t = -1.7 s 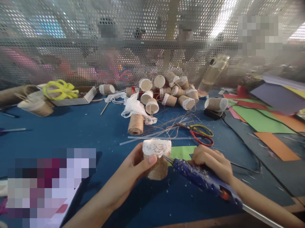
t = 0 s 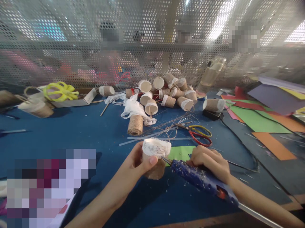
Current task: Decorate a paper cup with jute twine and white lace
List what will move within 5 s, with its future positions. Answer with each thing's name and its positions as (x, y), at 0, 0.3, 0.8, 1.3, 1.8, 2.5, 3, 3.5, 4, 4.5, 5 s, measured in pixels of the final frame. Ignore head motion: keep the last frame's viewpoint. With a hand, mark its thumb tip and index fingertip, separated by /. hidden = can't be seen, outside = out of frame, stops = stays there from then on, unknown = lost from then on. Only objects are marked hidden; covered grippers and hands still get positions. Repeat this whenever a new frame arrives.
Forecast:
jute-wrapped paper cup with white lace trim: (156, 158) (156, 158) (159, 160) (165, 166) (164, 166) (164, 166) (165, 168) (164, 166) (161, 166) (163, 169) (161, 167)
blue hot glue gun: (203, 179) (206, 180) (215, 163) (202, 155) (201, 154) (200, 157) (203, 158) (202, 158) (204, 168) (197, 172) (199, 169)
left hand: (158, 151)/(156, 144) (158, 150)/(157, 143) (158, 150)/(160, 145) (165, 159)/(164, 151) (163, 157)/(164, 152) (164, 158)/(164, 151) (161, 153)/(171, 153) (163, 155)/(169, 155) (168, 160)/(167, 153) (173, 166)/(168, 152) (169, 161)/(166, 154)
right hand: (190, 160)/(199, 171) (191, 160)/(200, 171) (190, 158)/(197, 159) (180, 164)/(182, 163) (181, 164)/(186, 163) (180, 170)/(185, 168) (181, 169)/(183, 166) (181, 168)/(185, 167) (179, 174)/(185, 165) (186, 173)/(181, 165) (181, 169)/(185, 165)

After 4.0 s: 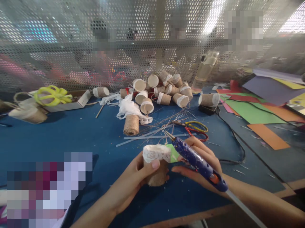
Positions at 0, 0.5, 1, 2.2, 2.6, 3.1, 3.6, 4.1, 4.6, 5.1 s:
jute-wrapped paper cup with white lace trim: (156, 165) (158, 167) (156, 165) (149, 159) (151, 159) (151, 160) (150, 160) (150, 159) (153, 161) (152, 161)
blue hot glue gun: (198, 163) (191, 168) (193, 165) (200, 174) (198, 177) (197, 175) (198, 172) (198, 174) (197, 177) (195, 177)
left hand: (162, 158)/(163, 151) (166, 164)/(164, 150) (162, 159)/(162, 152) (142, 154)/(157, 148) (149, 155)/(154, 142) (148, 154)/(155, 144) (144, 153)/(157, 152) (144, 153)/(158, 151) (151, 155)/(156, 143) (153, 156)/(157, 143)
right hand: (174, 171)/(179, 161) (181, 169)/(176, 162) (176, 166)/(180, 162) (184, 167)/(196, 170) (184, 171)/(195, 173) (183, 171)/(190, 170) (185, 171)/(192, 170) (185, 170)/(191, 170) (189, 167)/(189, 172) (187, 165)/(190, 173)

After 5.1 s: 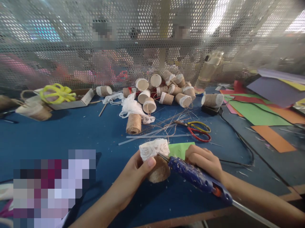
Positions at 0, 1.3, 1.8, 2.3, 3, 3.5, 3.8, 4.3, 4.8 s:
jute-wrapped paper cup with white lace trim: (155, 160) (150, 154) (153, 155) (153, 154) (154, 155) (151, 154) (152, 155) (153, 154) (153, 152)
blue hot glue gun: (198, 177) (200, 173) (204, 175) (201, 170) (205, 176) (200, 171) (199, 174) (203, 172) (196, 169)
left hand: (156, 155)/(160, 143) (140, 142)/(157, 143) (144, 142)/(163, 146) (143, 140)/(161, 144) (145, 142)/(163, 148) (143, 144)/(160, 147) (147, 148)/(158, 150) (147, 146)/(159, 147) (149, 145)/(160, 147)
right hand: (190, 165)/(193, 173) (191, 164)/(194, 169) (191, 165)/(200, 171) (188, 165)/(194, 167) (192, 164)/(195, 170) (190, 166)/(194, 167) (192, 166)/(193, 168) (189, 165)/(195, 168) (190, 163)/(193, 166)

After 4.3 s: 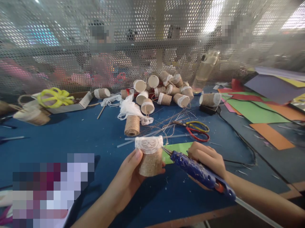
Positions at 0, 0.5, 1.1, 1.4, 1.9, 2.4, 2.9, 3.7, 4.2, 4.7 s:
jute-wrapped paper cup with white lace trim: (150, 156) (151, 154) (147, 150) (148, 151) (149, 153) (148, 152) (149, 153) (147, 154) (148, 154) (147, 151)
blue hot glue gun: (201, 173) (194, 170) (197, 171) (197, 169) (201, 170) (198, 167) (199, 169) (196, 168) (198, 171) (197, 169)
left hand: (144, 148)/(157, 149) (146, 147)/(157, 148) (138, 146)/(151, 142) (138, 146)/(153, 145) (139, 149)/(155, 147) (138, 148)/(153, 145) (139, 148)/(154, 147) (138, 151)/(151, 147) (142, 153)/(150, 150) (139, 149)/(151, 143)
right hand: (187, 165)/(193, 168) (188, 164)/(191, 167) (184, 166)/(188, 163) (188, 158)/(194, 166) (187, 158)/(196, 166) (187, 159)/(195, 165) (188, 159)/(193, 166) (189, 159)/(193, 166) (190, 159)/(194, 167) (187, 158)/(195, 166)

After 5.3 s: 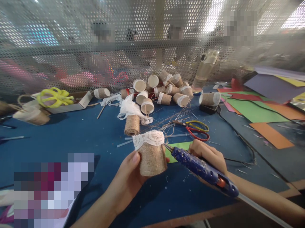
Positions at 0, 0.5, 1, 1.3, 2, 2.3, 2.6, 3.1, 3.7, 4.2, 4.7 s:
left hand: (141, 150)/(156, 146) (141, 149)/(155, 145) (140, 147)/(155, 144) (139, 145)/(156, 143) (142, 150)/(159, 148) (143, 154)/(161, 150) (140, 152)/(160, 148) (141, 151)/(161, 149) (141, 151)/(160, 150) (143, 154)/(157, 150) (145, 160)/(158, 153)
right hand: (187, 161)/(198, 166) (187, 161)/(192, 164) (187, 160)/(193, 164) (188, 157)/(194, 163) (191, 159)/(197, 167) (192, 155)/(199, 168) (192, 155)/(200, 167) (193, 159)/(196, 167) (192, 158)/(196, 167) (191, 157)/(197, 167) (190, 155)/(196, 166)

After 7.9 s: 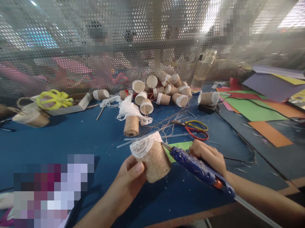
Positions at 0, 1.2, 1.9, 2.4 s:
left hand: (143, 163)/(151, 154) (142, 164)/(149, 156) (139, 155)/(150, 149) (144, 155)/(151, 148)

